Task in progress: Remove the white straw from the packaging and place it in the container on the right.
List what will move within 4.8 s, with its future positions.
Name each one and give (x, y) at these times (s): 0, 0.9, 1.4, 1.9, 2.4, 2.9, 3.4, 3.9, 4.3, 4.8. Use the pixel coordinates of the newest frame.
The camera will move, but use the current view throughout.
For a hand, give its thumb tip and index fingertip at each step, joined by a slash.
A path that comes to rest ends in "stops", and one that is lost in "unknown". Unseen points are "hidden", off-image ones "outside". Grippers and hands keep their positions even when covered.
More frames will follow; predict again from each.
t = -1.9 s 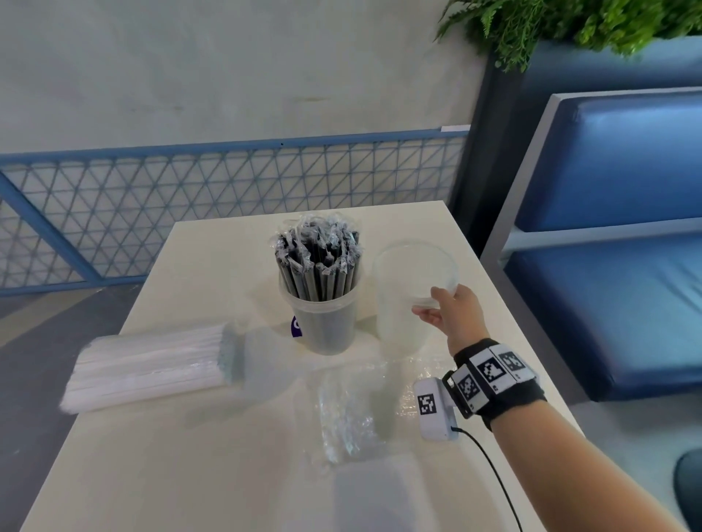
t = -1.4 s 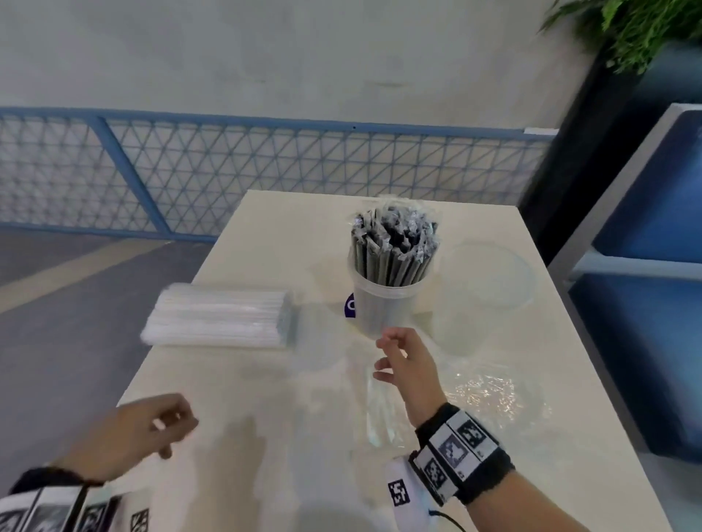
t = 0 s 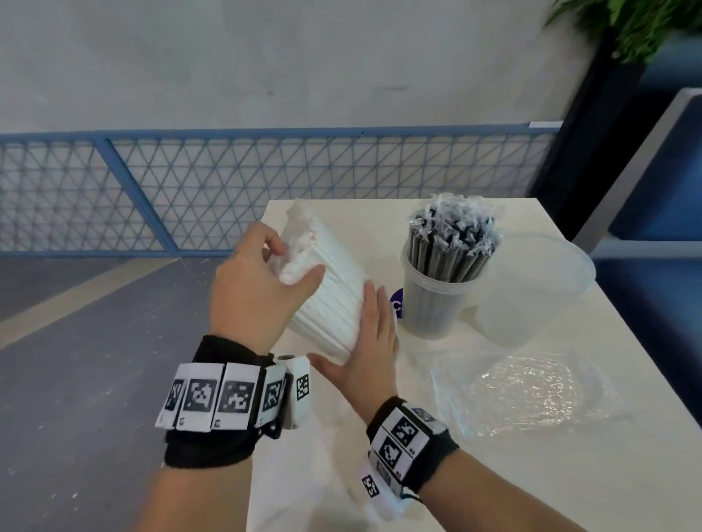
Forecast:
plastic pack of white straws: (322, 285) (610, 373) (586, 390) (578, 390) (568, 410) (523, 399) (476, 361) (465, 349) (459, 345) (457, 331)
left hand: (323, 267)/(283, 253) (641, 409)/(574, 341) (583, 390)/(544, 344) (576, 387)/(543, 343) (572, 406)/(534, 354) (538, 417)/(497, 350) (483, 391)/(449, 331) (481, 379)/(446, 325) (470, 352)/(450, 315) (469, 334)/(435, 301)
right hand: (301, 352)/(367, 282) (635, 407)/(591, 349) (626, 356)/(672, 316) (647, 320)/(657, 292) (608, 329)/(614, 332) (627, 305)/(609, 302) (505, 342)/(491, 295) (469, 337)/(468, 289) (462, 313)/(455, 276) (470, 271)/(472, 242)

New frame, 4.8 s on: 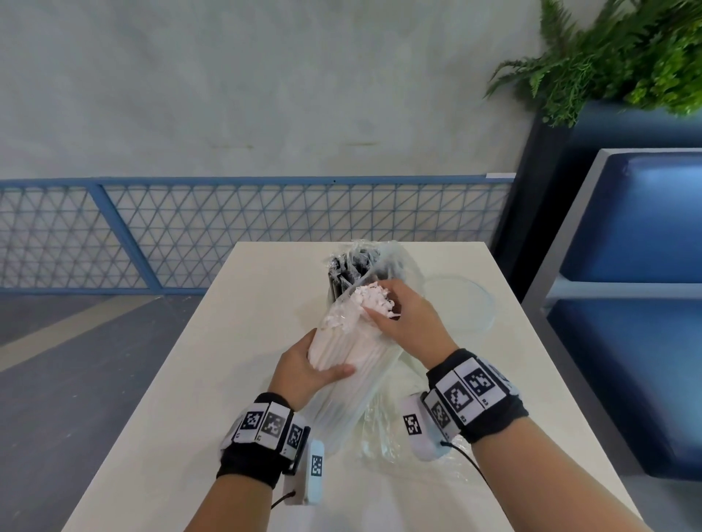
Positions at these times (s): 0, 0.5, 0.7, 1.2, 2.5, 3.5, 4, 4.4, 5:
plastic pack of white straws: (351, 364) (351, 361) (354, 363) (355, 358) (351, 359) (362, 358) (357, 356) (344, 361) (339, 373)
bunch of white straws: (369, 313) (376, 305) (382, 300) (392, 283) (435, 250) (502, 215) (456, 286) (472, 304) (472, 304)
left hand: (360, 367)/(340, 336) (358, 366)/(340, 334) (365, 367)/(344, 333) (363, 348)/(346, 319) (358, 344)/(342, 320) (359, 344)/(344, 330) (355, 346)/(339, 327) (346, 349)/(330, 326) (356, 382)/(338, 332)
right hand: (362, 309)/(370, 283) (385, 276)/(379, 265) (371, 282)/(379, 273) (394, 256)/(386, 258) (394, 256)/(399, 259) (459, 233)/(471, 234) (431, 268)/(455, 255) (348, 331)/(352, 307) (322, 364)/(327, 350)

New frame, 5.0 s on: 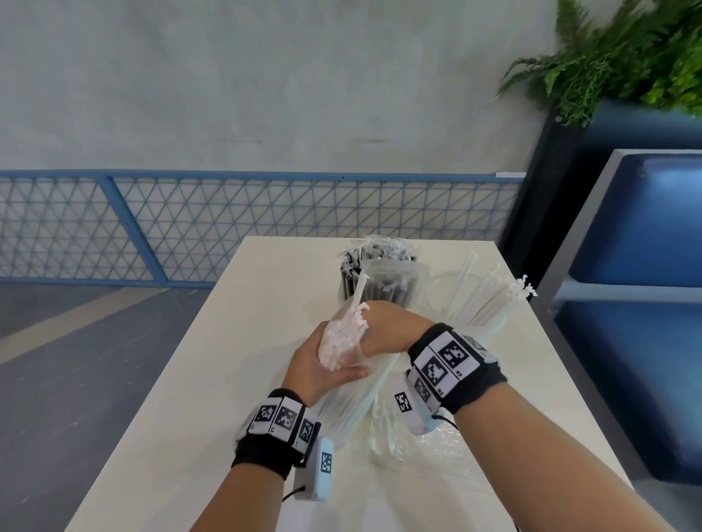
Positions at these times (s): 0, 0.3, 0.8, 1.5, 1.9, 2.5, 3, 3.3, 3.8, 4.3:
bunch of white straws: hidden hidden (374, 294) (373, 311) (367, 311) (379, 293) (382, 289) (388, 291) (406, 258) (403, 262)
left hand: (369, 377)/(351, 327) (369, 372)/(353, 327) (360, 354)/(346, 345) (333, 331)/(345, 318) (325, 325)/(335, 304) (314, 325)/(332, 317) (322, 317)/(343, 318) (325, 317)/(349, 322) (379, 339)/(362, 308) (369, 344)/(353, 329)
right hand: (335, 358)/(339, 345) (331, 351)/(344, 332) (365, 268)/(369, 263) (353, 319)/(355, 302) (336, 342)/(340, 319) (359, 287)/(363, 280) (341, 300)/(375, 270) (353, 293)/(360, 285) (381, 245)/(386, 241) (361, 272)/(372, 262)

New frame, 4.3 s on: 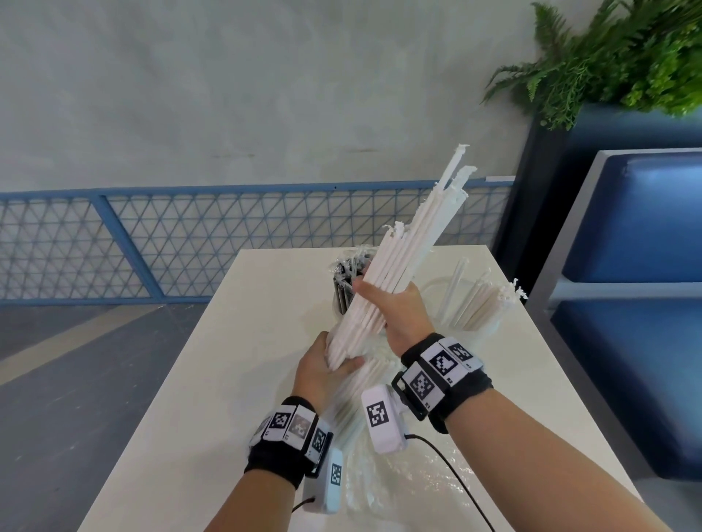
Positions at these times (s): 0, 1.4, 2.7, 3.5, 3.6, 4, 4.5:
plastic pack of white straws: (353, 386) (358, 380) (361, 364) (361, 362) (362, 362) (362, 358) (342, 368)
bunch of white straws: (394, 271) (434, 260) (465, 282) (451, 280) (449, 281) (443, 273) (437, 299)
left hand: (364, 354)/(348, 339) (348, 346)/(345, 351) (346, 337)/(349, 331) (347, 332)/(354, 320) (350, 330)/(355, 321) (346, 328)/(352, 324) (332, 337)/(334, 326)
right hand: (352, 282)/(364, 272) (388, 278)/(402, 273) (457, 265)/(470, 258) (430, 290)/(483, 254) (434, 291)/(468, 266) (428, 272)/(455, 243) (346, 348)/(378, 299)

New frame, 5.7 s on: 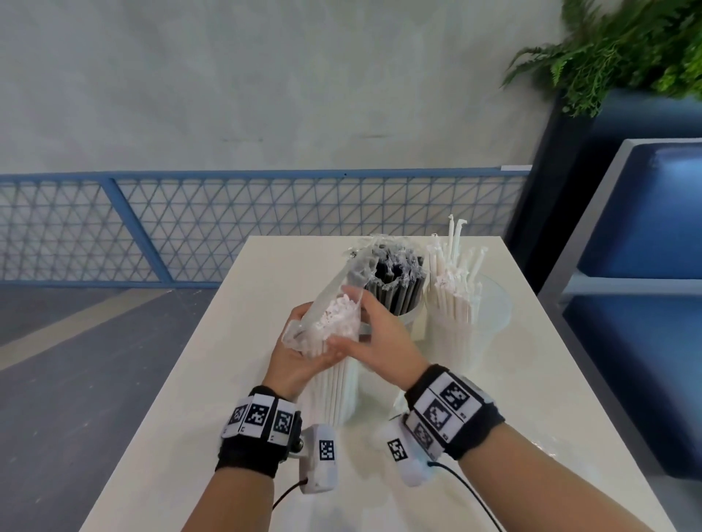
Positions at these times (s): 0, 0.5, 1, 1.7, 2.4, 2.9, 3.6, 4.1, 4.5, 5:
plastic pack of white straws: (333, 351) (328, 359) (329, 364) (329, 362) (336, 361) (343, 353) (348, 355) (360, 350) (352, 356) (352, 351)
bunch of white straws: hidden hidden hidden hidden (363, 335) (378, 307) (402, 289) (429, 285) (440, 279) (470, 282)
left hand: (346, 349)/(336, 324) (352, 375)/(342, 343) (348, 373)/(334, 349) (347, 373)/(332, 340) (353, 361)/(342, 328) (361, 361)/(345, 332) (370, 358)/(353, 330) (379, 356)/(362, 326) (367, 352)/(353, 335) (363, 348)/(347, 332)
right hand: (327, 340)/(340, 289) (333, 368)/(340, 332) (336, 331)/(349, 308) (332, 343)/(343, 303) (343, 327)/(354, 313) (360, 294)/(367, 277) (377, 286)/(392, 271) (419, 251)/(429, 251) (432, 245)/(439, 249) (464, 255)/(467, 260)

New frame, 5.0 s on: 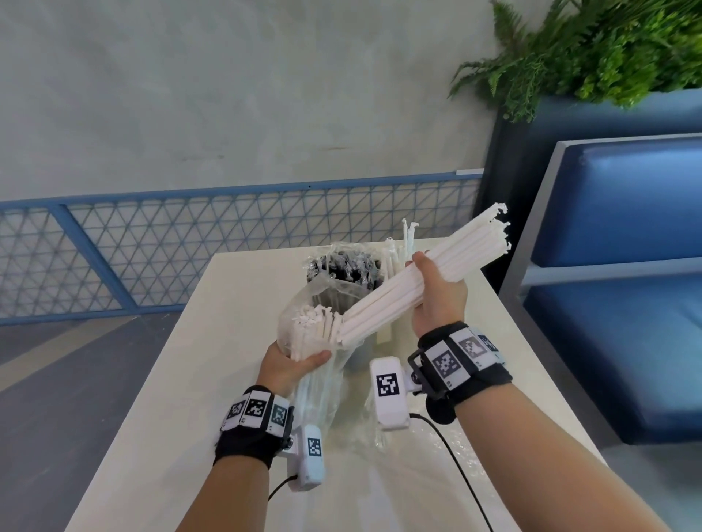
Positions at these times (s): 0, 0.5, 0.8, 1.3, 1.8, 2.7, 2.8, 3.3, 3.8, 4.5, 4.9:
plastic pack of white straws: (319, 356) (329, 351) (330, 349) (331, 347) (323, 354) (316, 369) (315, 368) (328, 370) (334, 369) (337, 359) (343, 346)
bunch of white straws: (422, 280) (481, 217) (436, 262) (414, 269) (411, 278) hidden hidden hidden hidden hidden hidden
bunch of white straws: hidden hidden hidden hidden hidden hidden hidden (326, 352) (339, 339) (354, 326) (365, 310)
left hand: (329, 352)/(314, 338) (334, 345)/(325, 327) (336, 347)/(327, 329) (340, 347)/(329, 327) (335, 350)/(326, 329) (330, 369)/(323, 337) (332, 369)/(321, 338) (349, 393)/(344, 348) (353, 377)/(344, 355) (320, 323)/(322, 344) (359, 381)/(341, 334)
right hand: (413, 255)/(418, 259) (449, 213)/(470, 211) (419, 253)/(437, 240) (404, 267)/(411, 255) (352, 313)/(347, 310) (321, 344)/(331, 336) (322, 344)/(331, 345) (306, 359)/(316, 325) (326, 320)/(334, 304) (340, 286)/(351, 282) (361, 255)/(383, 257)

